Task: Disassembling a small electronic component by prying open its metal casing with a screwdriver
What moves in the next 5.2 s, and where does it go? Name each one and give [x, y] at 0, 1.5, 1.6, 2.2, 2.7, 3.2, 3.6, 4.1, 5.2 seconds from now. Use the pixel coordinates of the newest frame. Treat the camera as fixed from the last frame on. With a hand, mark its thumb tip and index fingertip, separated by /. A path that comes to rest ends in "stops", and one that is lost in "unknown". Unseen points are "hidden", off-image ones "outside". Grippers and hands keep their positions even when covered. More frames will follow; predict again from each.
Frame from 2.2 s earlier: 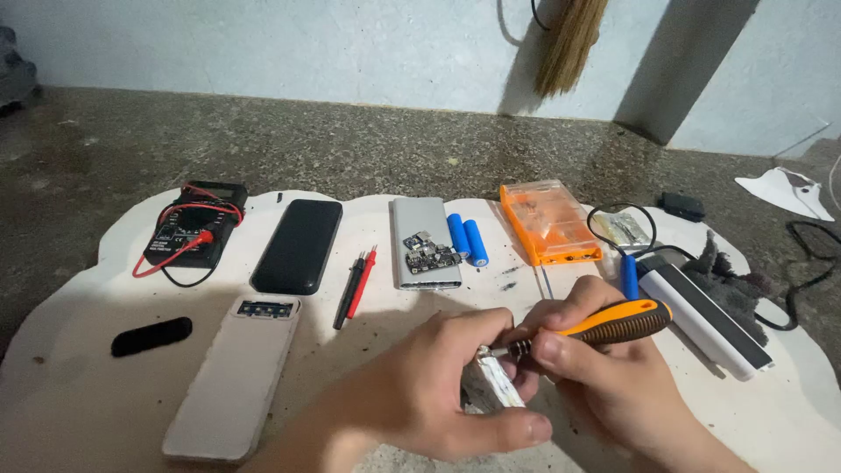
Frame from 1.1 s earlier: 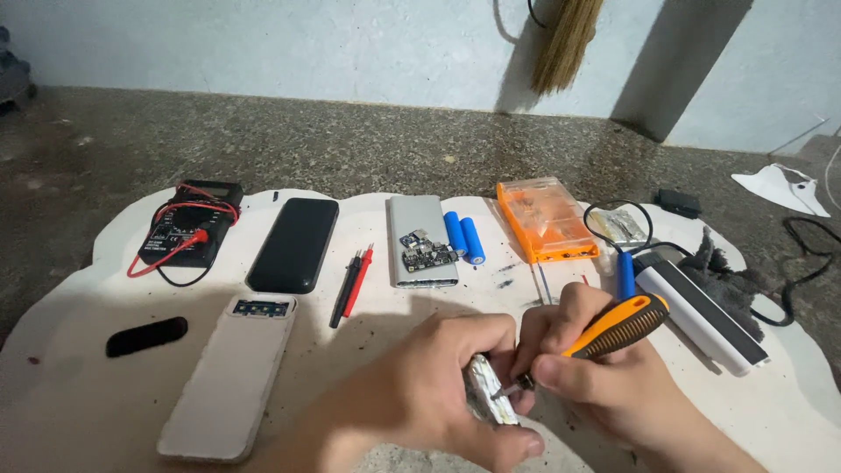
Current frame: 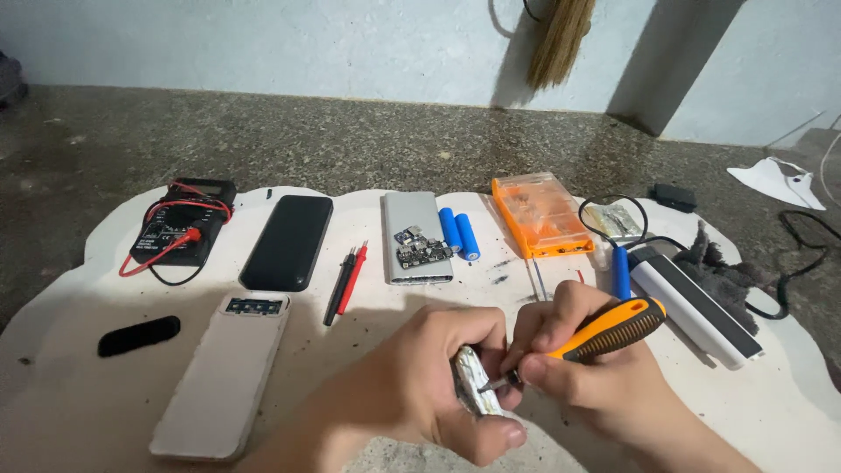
orange and black screwdriver: [585, 342] [590, 341] [587, 341] [568, 341] [562, 339] [566, 349] [578, 338] [573, 334] [556, 316]
flat silver foil battery cell: [476, 385] [474, 371] [472, 372] [461, 366] stops
left hand: [510, 435]/[485, 388] [481, 343]/[477, 358] [492, 345]/[472, 354] [479, 310]/[460, 336] [480, 306]/[463, 338] [485, 296]/[473, 336] [475, 297]/[452, 332] [483, 300]/[464, 333] [489, 300]/[473, 334]
right hand: [524, 371]/[550, 352] [541, 381]/[559, 359] [536, 381]/[555, 363] [521, 384]/[534, 352] [518, 371]/[539, 344] [512, 378]/[544, 354] [528, 373]/[548, 353] [528, 373]/[542, 342] [523, 330]/[537, 325]

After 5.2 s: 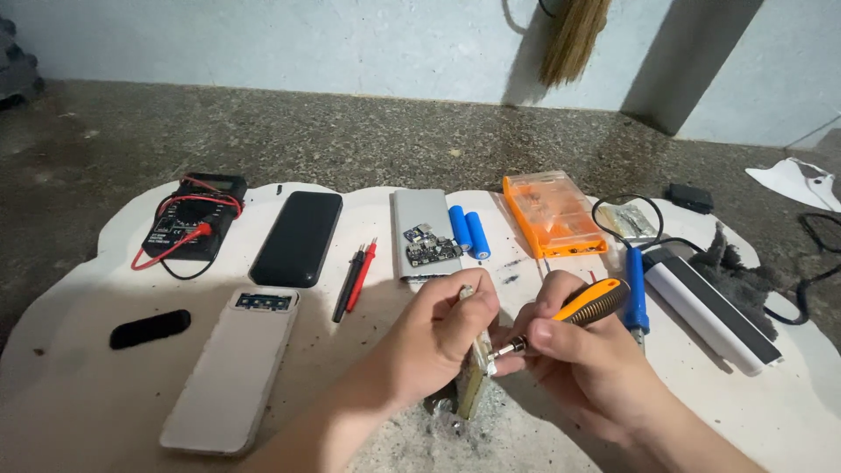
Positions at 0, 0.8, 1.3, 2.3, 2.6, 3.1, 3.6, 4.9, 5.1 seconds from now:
right hand: [534, 329]/[547, 324] [535, 334]/[549, 322] [527, 336]/[548, 323] [525, 341]/[539, 326] [533, 339]/[542, 325] [531, 348]/[543, 331] [534, 348]/[547, 333] [532, 349]/[542, 335] [515, 359]/[536, 342]

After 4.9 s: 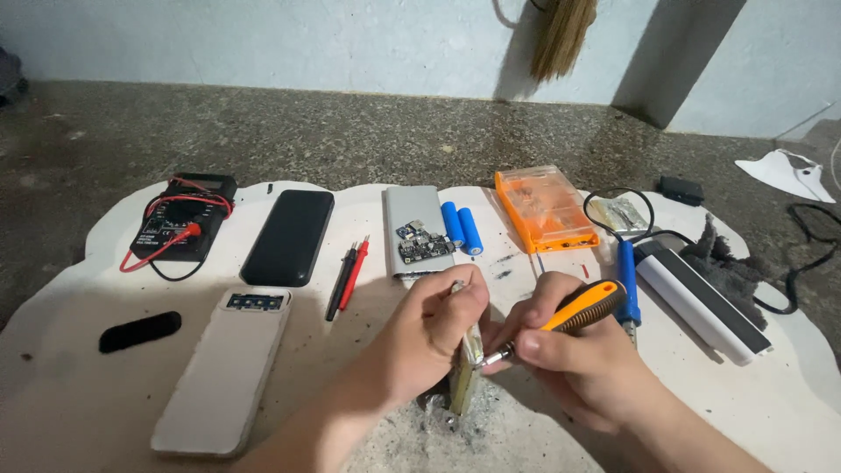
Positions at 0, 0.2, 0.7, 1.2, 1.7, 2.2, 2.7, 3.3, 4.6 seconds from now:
orange and black screwdriver: [557, 321] [554, 325] [556, 329] [568, 321] [563, 309] [556, 305] [559, 309] [559, 307] [561, 298]
left hand: [487, 291]/[473, 330] [480, 287]/[469, 326] [478, 291]/[462, 322] [481, 286]/[469, 325] [478, 279]/[476, 326] [484, 283]/[469, 326] [481, 284]/[467, 326] [483, 282]/[471, 325] [462, 274]/[468, 325]
right hand: [522, 344]/[533, 330] [506, 354]/[528, 337] [497, 358]/[524, 343] [509, 344]/[534, 334] [515, 326]/[536, 321] [510, 321]/[529, 315] [507, 323]/[532, 320] [509, 322]/[532, 317] [509, 304]/[532, 310]

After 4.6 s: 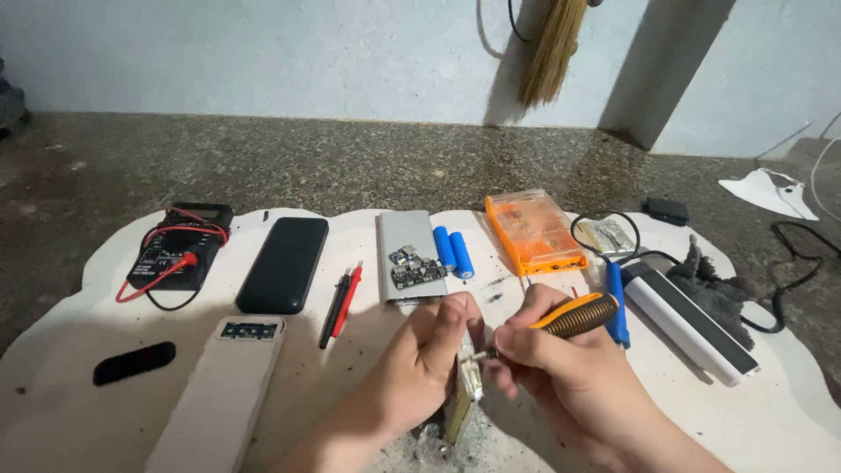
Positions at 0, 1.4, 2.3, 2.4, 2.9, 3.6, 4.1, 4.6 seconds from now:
orange and black screwdriver: [551, 325] [619, 272] [609, 284] [613, 280] [617, 275] [560, 307] [541, 327] [541, 329]
flat silver foil battery cell: [464, 385] [453, 380] [481, 370] [490, 354] [494, 339] [510, 393] [495, 425] [499, 428]
left hand: [452, 304]/[460, 353] [468, 332]/[490, 349] [471, 317]/[468, 303] [465, 318]/[465, 306] [458, 351]/[459, 321] [468, 366]/[470, 351] [474, 410]/[485, 405] [472, 400]/[459, 409]
right hand: [500, 332]/[523, 337] [592, 257]/[608, 276] [574, 280]/[584, 289] [582, 272]/[593, 285] [577, 267]/[596, 272] [519, 323]/[535, 324] [497, 351]/[512, 347] [496, 357]/[515, 341]

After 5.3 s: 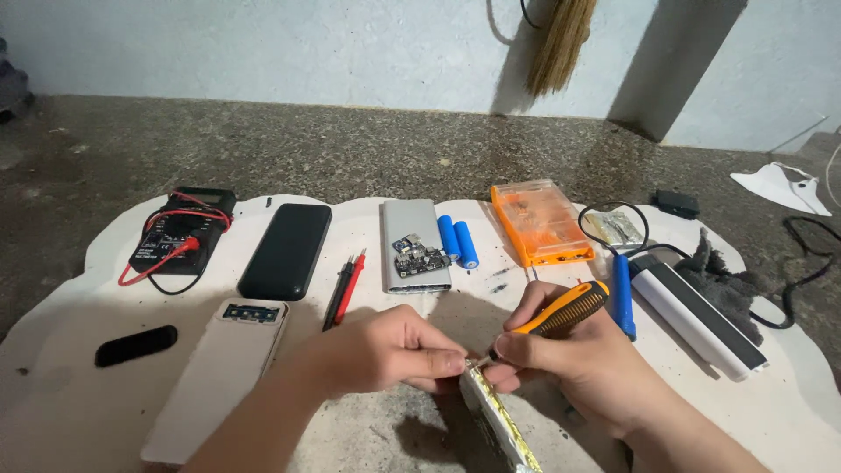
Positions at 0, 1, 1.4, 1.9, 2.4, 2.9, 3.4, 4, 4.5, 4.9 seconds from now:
left hand: [462, 365]/[484, 375] [465, 394]/[477, 384] [468, 391]/[465, 388] [466, 391]/[471, 384] [468, 392]/[468, 388] [467, 391]/[472, 382] [467, 392]/[467, 385] stops

